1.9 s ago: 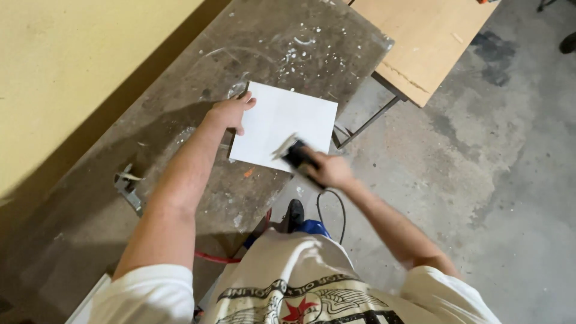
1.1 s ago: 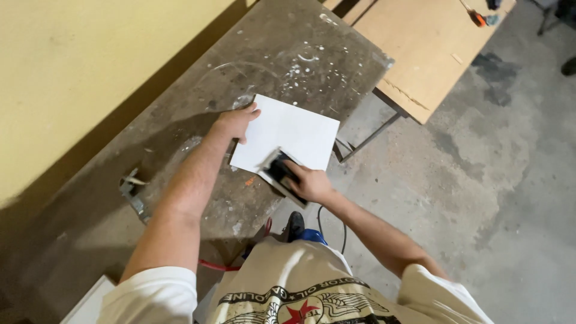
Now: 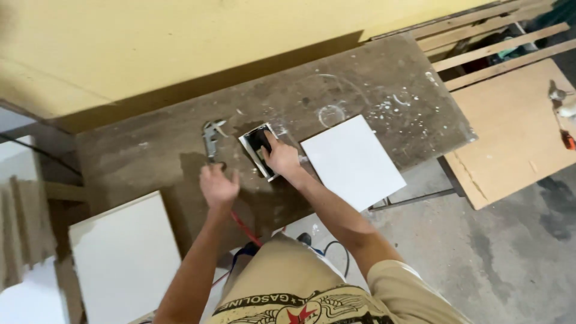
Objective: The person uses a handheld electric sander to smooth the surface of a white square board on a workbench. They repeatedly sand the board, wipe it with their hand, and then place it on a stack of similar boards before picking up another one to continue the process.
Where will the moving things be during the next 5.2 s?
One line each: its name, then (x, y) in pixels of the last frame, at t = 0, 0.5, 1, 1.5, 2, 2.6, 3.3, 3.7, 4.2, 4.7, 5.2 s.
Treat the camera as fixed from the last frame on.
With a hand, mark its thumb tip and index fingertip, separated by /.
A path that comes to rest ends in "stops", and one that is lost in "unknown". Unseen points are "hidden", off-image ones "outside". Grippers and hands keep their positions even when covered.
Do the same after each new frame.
air blow gun with red hose: (212, 144) (232, 157) (332, 187) (342, 176) (374, 183) (393, 221) (368, 227) (364, 214) (326, 180) (203, 149) (210, 155)
white square board: (353, 163) (353, 163) (353, 163) (353, 163) (353, 163) (353, 163) (353, 163) (353, 163) (353, 163) (353, 161) (232, 141)
left hand: (236, 172)/(222, 166) (238, 201)/(228, 195) (326, 190)/(328, 171) (325, 175)/(321, 167) (364, 164)/(367, 135) (372, 236)/(383, 209) (355, 239)/(354, 213) (343, 154)/(335, 129) (334, 227)/(328, 226) (222, 173)/(226, 185) (145, 198)/(172, 188)
right hand: (263, 148)/(265, 131) (205, 171)/(242, 145) (326, 203)/(327, 204) (333, 185)/(338, 192) (367, 194)/(369, 200) (382, 229)/(384, 230) (356, 237)/(358, 242) (354, 227)/(358, 228) (324, 200)/(323, 183) (366, 184)/(367, 184) (226, 205)/(231, 193)

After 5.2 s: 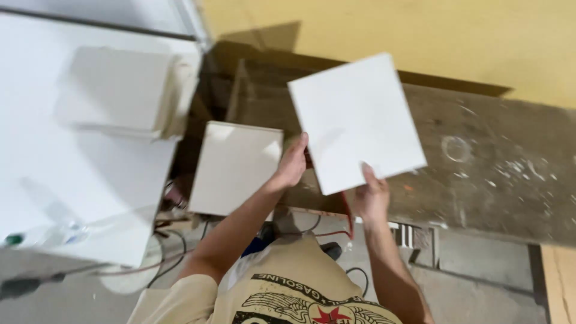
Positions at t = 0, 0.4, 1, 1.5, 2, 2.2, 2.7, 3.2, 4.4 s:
air blow gun with red hose: (337, 124) (339, 130) (339, 130) (339, 130) (339, 130) (339, 130) (339, 130) (341, 122) (499, 264)
white square board: (356, 123) (151, 79) (135, 92) (135, 92) (135, 92) hidden hidden hidden hidden
white square board: (236, 169) (237, 173) (239, 172) (251, 166) (418, 188) (457, 204) (458, 205) (469, 201) (469, 201)
left hand: (312, 123)/(321, 129) (122, 97)/(110, 103) (106, 116)/(109, 144) (221, 161)/(208, 161) (387, 184)/(380, 169) (428, 194)/(416, 187) (424, 136)/(406, 141) (351, 134)/(331, 122) (497, 204)/(499, 174)
right hand: (364, 164)/(367, 158) (262, 187)/(278, 173) (265, 212)/(278, 196) (277, 192)/(284, 189) (449, 233)/(462, 225) (483, 246)/(498, 244) (490, 238)/(491, 242) (396, 181)/(399, 180) (486, 267)/(478, 259)

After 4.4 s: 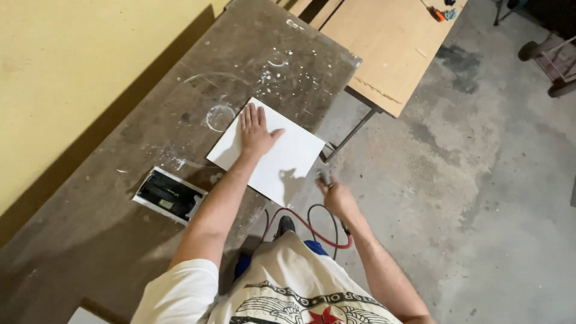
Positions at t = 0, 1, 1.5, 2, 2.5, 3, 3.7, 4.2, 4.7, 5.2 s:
black hand sander: (170, 196) (169, 196) (242, 166) (302, 145) (279, 115) (254, 115) (305, 154) (281, 153) (274, 115) (238, 141)
air blow gun with red hose: (325, 177) (127, 235) (103, 231) stops
left hand: (284, 131)/(261, 109) (165, 241)/(177, 257) (131, 240)/(120, 258) (260, 188)/(223, 155) (262, 186)/(223, 154) (262, 187)/(224, 155) (240, 174)/(223, 156) (243, 173)/(223, 156) (259, 184)/(223, 155) (258, 183)/(209, 161)
right hand: (323, 189)/(316, 184) (171, 211)/(174, 200) (239, 175)/(247, 160) (298, 142)/(304, 127) (273, 112)/(277, 97) (250, 113)/(254, 99) (299, 153)/(305, 140) (278, 157)/(284, 142) (271, 115)/(272, 99) (236, 145)/(232, 128)

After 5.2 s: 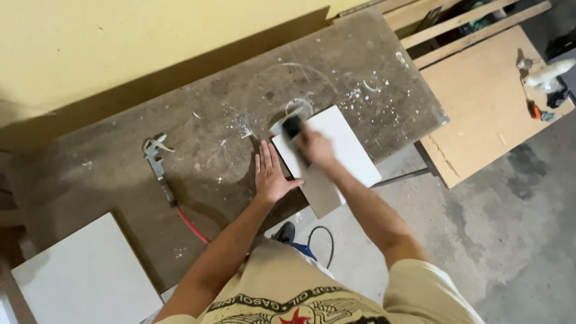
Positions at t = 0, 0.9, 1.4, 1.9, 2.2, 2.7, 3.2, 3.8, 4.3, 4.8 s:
black hand sander: (295, 137) (345, 131) (295, 172) (345, 146) (294, 139) (343, 144) (307, 198) (281, 171) (232, 198) (209, 180)
air blow gun with red hose: (157, 165) (157, 165) (157, 165) (157, 165) (157, 165) (157, 165) (157, 165) (157, 165) (157, 165) (146, 176)
left hand: (304, 185)/(271, 144) (305, 183)/(281, 147) (281, 155)/(276, 138) (283, 168)/(276, 145) (295, 186)/(264, 143) (295, 185)/(281, 148) (273, 154)/(274, 140) (270, 142)/(265, 135) (179, 155)/(167, 150) (167, 198)/(155, 199)
right hand: (298, 141)/(302, 124) (348, 130)/(355, 116) (296, 174)/(303, 158) (347, 146)/(356, 134) (297, 142)/(303, 125) (344, 144)/(353, 133) (309, 208)/(314, 189) (282, 174)/(288, 156) (234, 200)/(238, 181) (170, 217)/(195, 176)

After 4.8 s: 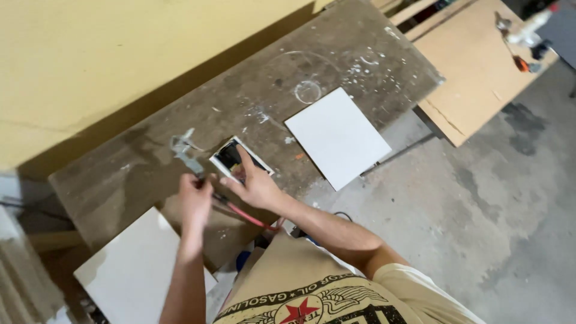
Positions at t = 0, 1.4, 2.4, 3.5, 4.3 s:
air blow gun with red hose: (190, 160) (385, 171) (366, 159) hidden (190, 168)
white square board: (337, 139) (337, 139) (337, 139) (247, 147) outside
white square board: (137, 272) (137, 272) (137, 272) (137, 272) (158, 273)
left hand: (212, 176)/(200, 180) (368, 114)/(353, 87) (364, 180)/(364, 176) (191, 197)/(200, 194) outside
right hand: (224, 184)/(238, 147) (381, 171)/(384, 179) (358, 159)/(362, 168) (283, 185)/(283, 177) (212, 288)/(211, 286)

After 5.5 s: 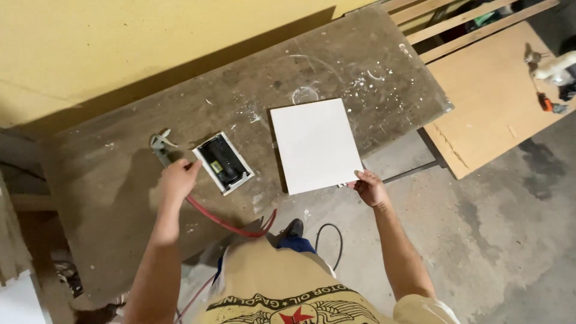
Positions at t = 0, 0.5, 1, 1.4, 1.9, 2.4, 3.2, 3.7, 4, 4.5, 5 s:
black hand sander: (223, 162) (225, 160) (218, 155) (218, 155) (218, 155) (218, 155) (218, 155) (246, 157) (342, 161) (302, 132) (294, 127)
air blow gun with red hose: (162, 151) (162, 151) (159, 155) (239, 157) (317, 176) (362, 178) (241, 161) (130, 156) stops
left hand: (202, 160)/(190, 165) (224, 146)/(212, 155) (169, 161)/(156, 163) (223, 210)/(230, 189) (316, 151)/(306, 115) (357, 154)/(351, 126) (248, 198)/(248, 200) (149, 178)/(140, 189) (262, 168)/(242, 151) (308, 172)/(279, 135) (307, 173)/(274, 139)
right hand: (357, 172)/(356, 172) (368, 168)/(366, 169) (231, 183)/(236, 183) (212, 163)/(241, 145) (309, 180)/(312, 189) (351, 180)/(350, 193) (248, 154)/(249, 144) (248, 163)/(258, 156) (344, 157)/(358, 153) (302, 132)/(306, 117) (298, 127)/(299, 111)

